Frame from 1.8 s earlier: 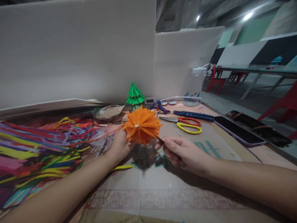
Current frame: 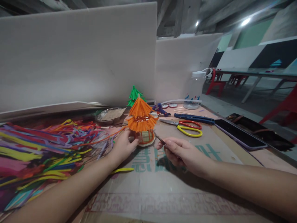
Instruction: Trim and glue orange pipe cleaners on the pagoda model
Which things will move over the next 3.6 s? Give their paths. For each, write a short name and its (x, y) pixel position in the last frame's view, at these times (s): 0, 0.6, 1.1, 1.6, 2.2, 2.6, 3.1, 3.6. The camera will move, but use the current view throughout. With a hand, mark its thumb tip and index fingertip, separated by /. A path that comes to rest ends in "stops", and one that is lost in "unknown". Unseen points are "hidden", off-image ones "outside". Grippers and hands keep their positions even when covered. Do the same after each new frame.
orange pipe cleaner pagoda: (142, 121) (142, 122) (144, 127) (146, 131) stops
left hand: (140, 136)/(137, 134) (141, 136)/(137, 127) (139, 139)/(138, 134) (137, 140)/(138, 136) stops
right hand: (164, 139)/(158, 150) (164, 137)/(160, 148) (166, 135)/(161, 143) (165, 137)/(161, 145) (165, 140)/(160, 148) stops

